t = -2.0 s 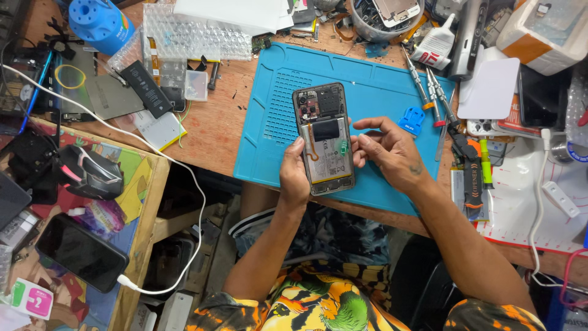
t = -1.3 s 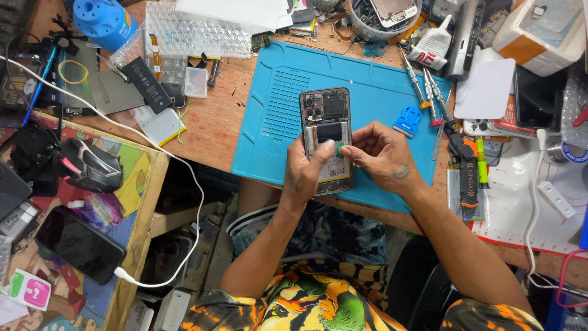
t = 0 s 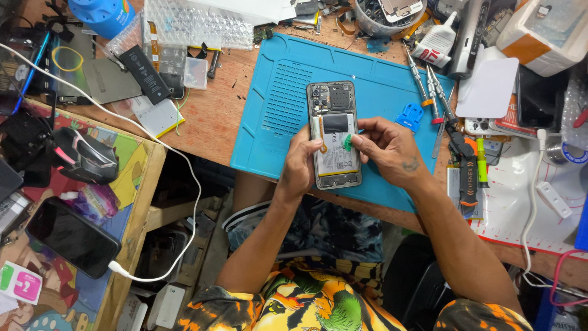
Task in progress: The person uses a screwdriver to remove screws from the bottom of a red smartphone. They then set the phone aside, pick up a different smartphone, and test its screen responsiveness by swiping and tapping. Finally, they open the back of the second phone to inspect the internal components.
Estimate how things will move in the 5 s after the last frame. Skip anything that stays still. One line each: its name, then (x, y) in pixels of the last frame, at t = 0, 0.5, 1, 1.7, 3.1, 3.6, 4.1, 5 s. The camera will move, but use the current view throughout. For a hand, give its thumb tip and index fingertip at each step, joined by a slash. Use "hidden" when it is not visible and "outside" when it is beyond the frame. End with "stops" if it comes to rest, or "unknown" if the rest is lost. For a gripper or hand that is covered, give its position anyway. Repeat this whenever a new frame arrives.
smartphone with back cover removed: (334, 135) (333, 137) (333, 139) (333, 139) (331, 140) (324, 135) stops
left hand: (317, 137)/(336, 119) (314, 126)/(338, 132) (313, 127)/(337, 135) (313, 126)/(336, 133) (313, 126)/(335, 133) (304, 123)/(328, 131) (299, 122)/(323, 132) (299, 122)/(322, 128)
right hand: (355, 140)/(350, 128) (355, 142)/(351, 131) (354, 143)/(351, 132) (353, 143)/(350, 132) (354, 147)/(348, 134) (353, 156)/(344, 145) (352, 163)/(342, 153) (349, 162)/(342, 154)

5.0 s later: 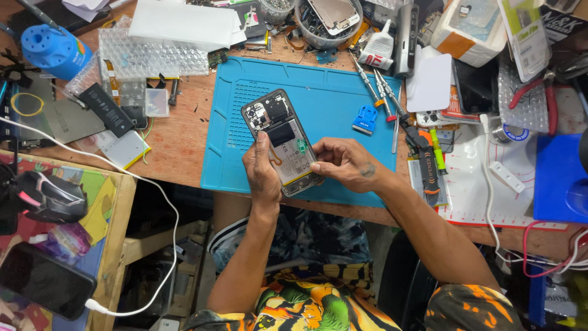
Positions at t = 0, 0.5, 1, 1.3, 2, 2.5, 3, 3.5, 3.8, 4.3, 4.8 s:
smartphone with back cover removed: (283, 143) (288, 140) (291, 133) (297, 126) (292, 125) (293, 128) (304, 133) (303, 133) (305, 133) (305, 134) (296, 129)
left hand: (259, 135)/(283, 138) (283, 161)/(297, 123) (317, 148)/(273, 117) (267, 140)/(271, 109) (260, 141)/(265, 110) (262, 142)/(266, 110) (271, 143)/(280, 114) (269, 143)/(278, 113) (270, 143)/(280, 114) (272, 143)/(282, 114) (266, 141)/(269, 111)
right hand: (312, 166)/(306, 160) (319, 162)/(303, 156) (335, 134)/(317, 125) (333, 131)/(316, 119) (314, 173)/(317, 111) (311, 165)/(315, 115) (329, 124)/(327, 135) (312, 152)/(322, 133) (325, 132)/(326, 135) (322, 133)/(325, 134) (314, 154)/(314, 128)

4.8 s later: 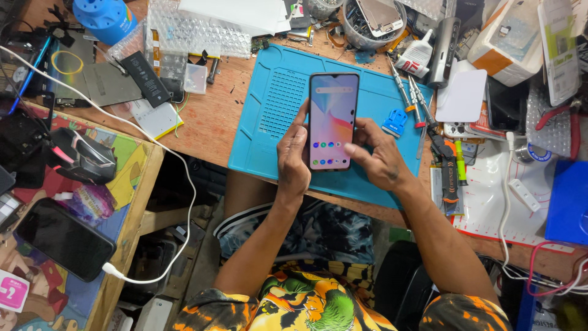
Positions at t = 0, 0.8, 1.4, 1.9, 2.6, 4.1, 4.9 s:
left hand: (302, 129)/(308, 101) (300, 130)/(303, 100) (308, 133)/(311, 102) (304, 133)/(309, 103) (312, 137)/(313, 105) (304, 130)/(306, 102) (300, 129)/(300, 99)
right hand: (346, 148)/(347, 124) (349, 146)/(346, 124) (333, 151)/(348, 135) (350, 142)/(350, 135) (353, 135)/(352, 131) (340, 153)/(344, 129) (333, 167)/(343, 116)

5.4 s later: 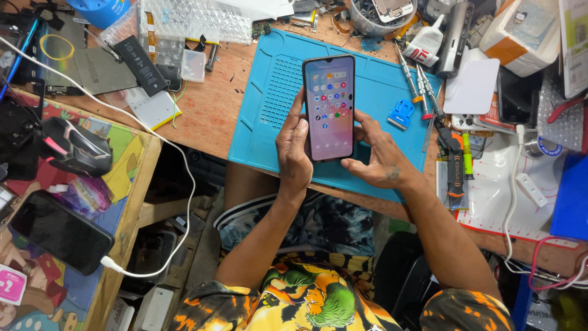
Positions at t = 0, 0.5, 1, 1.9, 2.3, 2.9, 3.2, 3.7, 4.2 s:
smartphone with back cover removed: (330, 109) (325, 110) (326, 109) (325, 111) (336, 129) (342, 134) (342, 135) (352, 150) (352, 155)
left hand: (302, 123)/(303, 89) (301, 121)/(299, 90) (302, 121)/(300, 89) (301, 121)/(296, 90) (322, 128)/(315, 104) (326, 136)/(321, 110) (325, 135)/(322, 108) (341, 143)/(341, 117) (341, 141)/(345, 119)
right hand: (343, 163)/(349, 108) (352, 140)/(358, 107) (353, 137)/(353, 109) (352, 137)/(354, 109) (365, 129)/(358, 111) (368, 126)/(363, 115) (368, 130)/(365, 110) (377, 112)/(380, 116) (384, 117)/(383, 121)

